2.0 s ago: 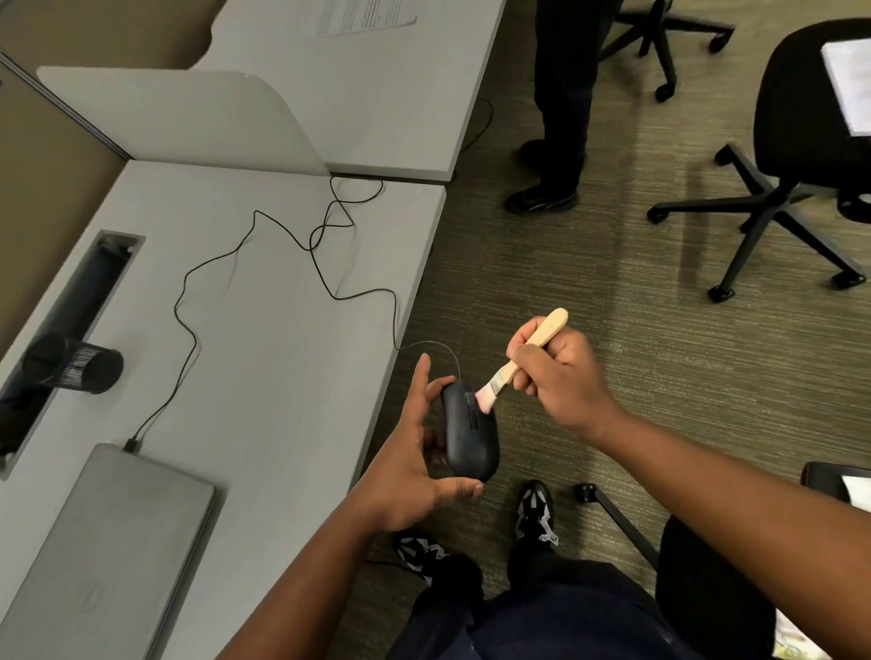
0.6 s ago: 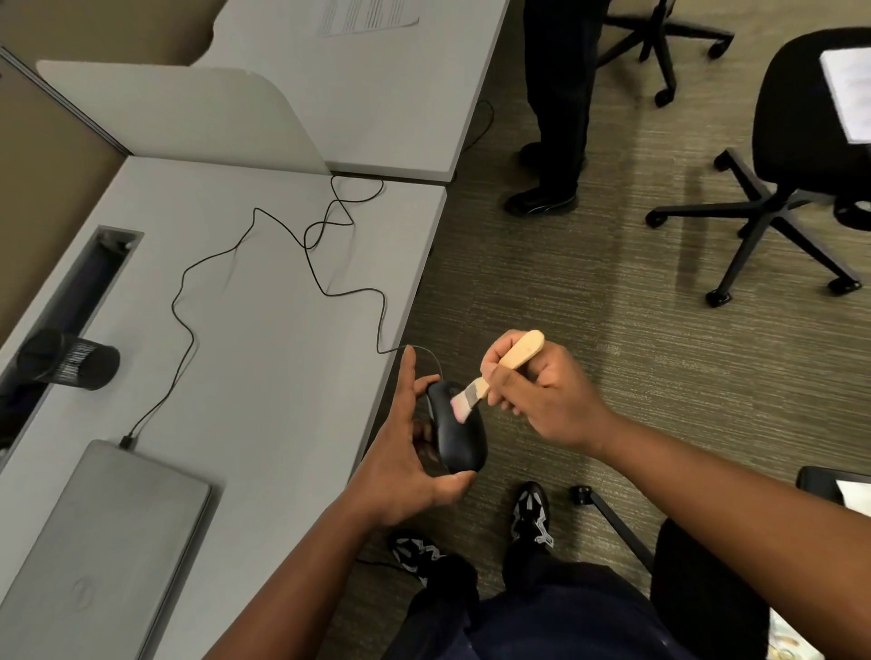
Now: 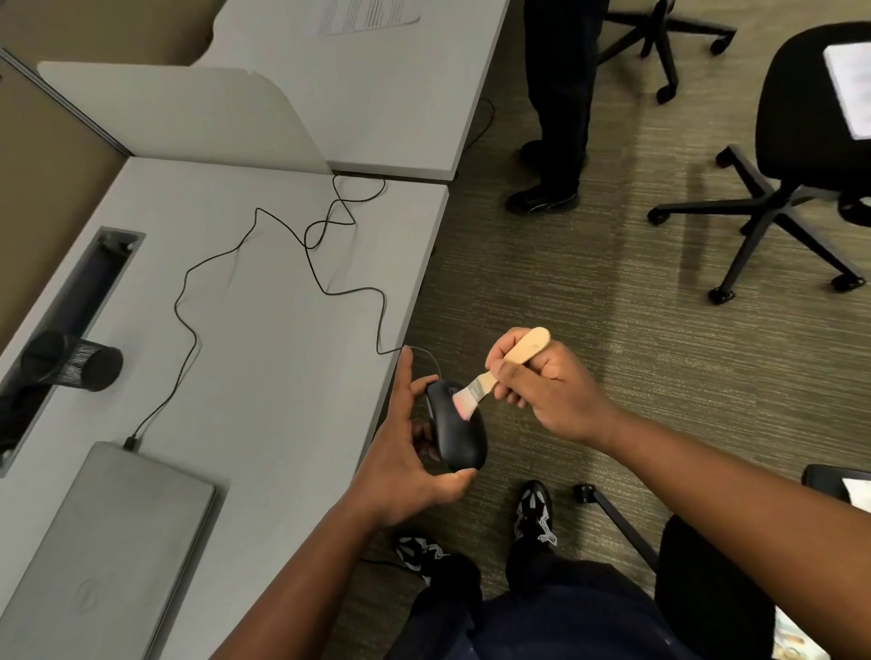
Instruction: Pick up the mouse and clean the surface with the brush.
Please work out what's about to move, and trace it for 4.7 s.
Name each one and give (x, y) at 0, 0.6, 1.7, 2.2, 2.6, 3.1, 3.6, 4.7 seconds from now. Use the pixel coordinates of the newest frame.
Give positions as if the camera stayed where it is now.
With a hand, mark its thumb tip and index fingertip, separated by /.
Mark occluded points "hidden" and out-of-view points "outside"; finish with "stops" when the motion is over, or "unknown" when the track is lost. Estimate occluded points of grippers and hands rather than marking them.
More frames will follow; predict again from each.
black wired computer mouse: (457, 427) (459, 431) (470, 430) (460, 423) (447, 407) (428, 397) (426, 393) (420, 394)
small wooden-handled brush: (499, 372) (497, 363) (490, 354) (509, 354) (491, 359) (506, 365) (501, 372) (502, 375)
left hand: (471, 481)/(411, 351) (472, 491)/(416, 359) (481, 490)/(417, 358) (484, 484)/(419, 358) (469, 465)/(425, 362) (452, 447)/(416, 368) (448, 436)/(412, 362) (416, 395)/(403, 369)
right hand: (492, 362)/(488, 374) (486, 353)/(484, 364) (477, 347)/(485, 356) (500, 348)/(497, 358) (482, 366)/(472, 367) (498, 364)/(490, 371) (496, 364)/(486, 373) (494, 373)/(486, 381)

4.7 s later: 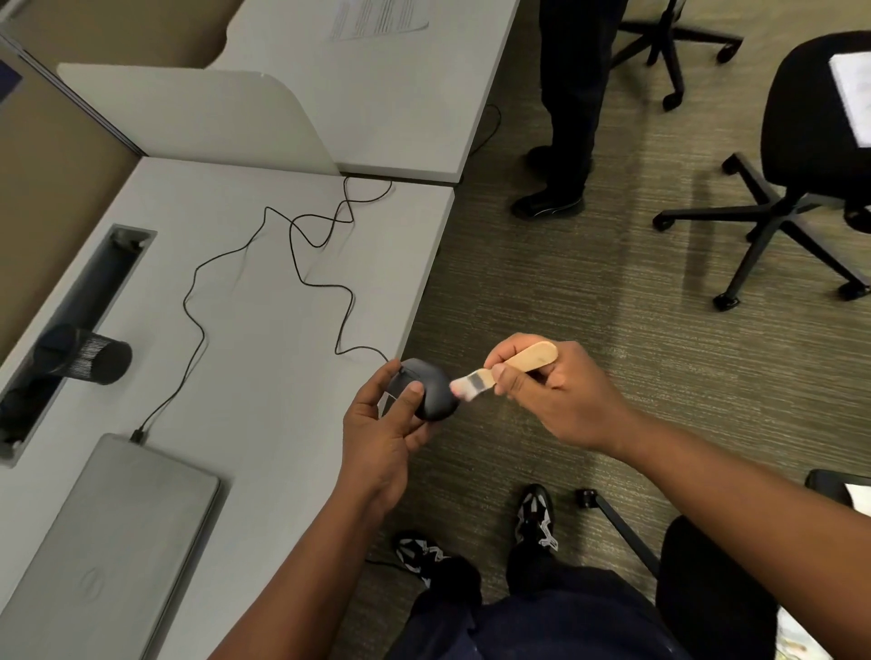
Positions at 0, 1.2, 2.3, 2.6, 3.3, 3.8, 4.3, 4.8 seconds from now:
black wired computer mouse: (423, 389) (436, 386) (454, 418) (455, 414) (452, 406) (445, 407) (439, 402) (393, 387)
small wooden-handled brush: (504, 370) (518, 345) (479, 351) (494, 336) (491, 346) (500, 349) (475, 370) (464, 340)
left hand: (419, 390)/(407, 365) (449, 410)/(387, 348) (462, 443)/(406, 357) (462, 442)/(405, 356) (454, 437)/(405, 356) (448, 431)/(396, 358) (444, 424)/(390, 358) (410, 400)/(361, 356)
right hand: (496, 369)/(488, 376) (508, 343)/(502, 340) (471, 346)/(470, 350) (485, 335)/(481, 340) (486, 354)/(476, 347) (496, 357)/(487, 354) (477, 381)/(454, 374) (458, 354)/(432, 339)

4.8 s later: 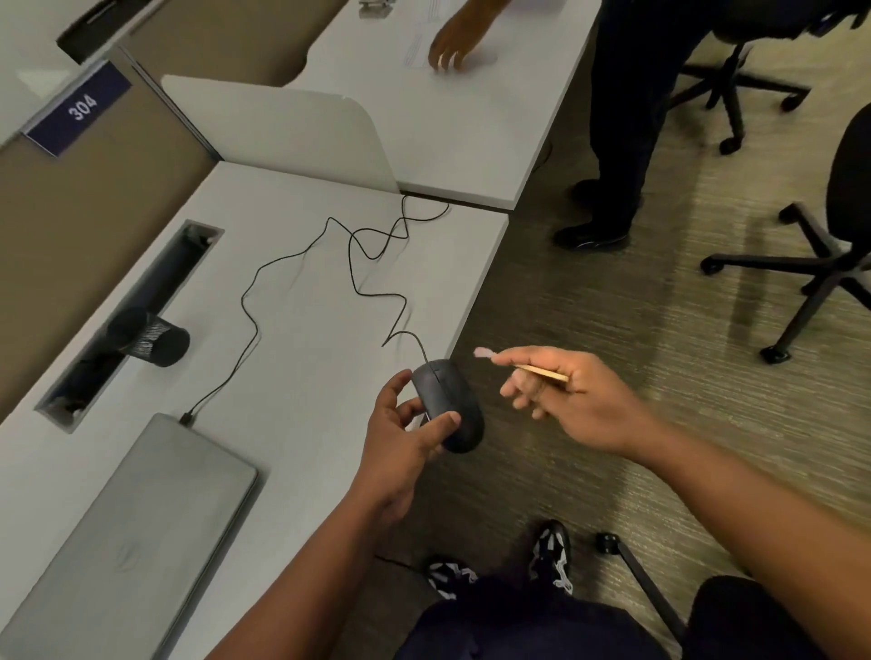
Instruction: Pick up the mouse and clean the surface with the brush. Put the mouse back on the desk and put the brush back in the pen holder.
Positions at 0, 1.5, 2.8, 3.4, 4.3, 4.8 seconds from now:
black wired computer mouse: (449, 404) (363, 315) stops
small wooden-handled brush: (521, 366) (382, 297) (373, 290) (225, 292) (133, 331) (129, 337)
left hand: (456, 418)/(411, 369) (334, 312)/(339, 305) (331, 317)/(335, 313) (219, 402)/(199, 398) (183, 454)/(160, 439) (184, 454)/(159, 438)
right hand: (513, 379)/(490, 362) (371, 339)/(373, 302) (364, 324)/(367, 297) (235, 292)/(230, 294) (134, 325)/(136, 324) (131, 333)/(145, 334)

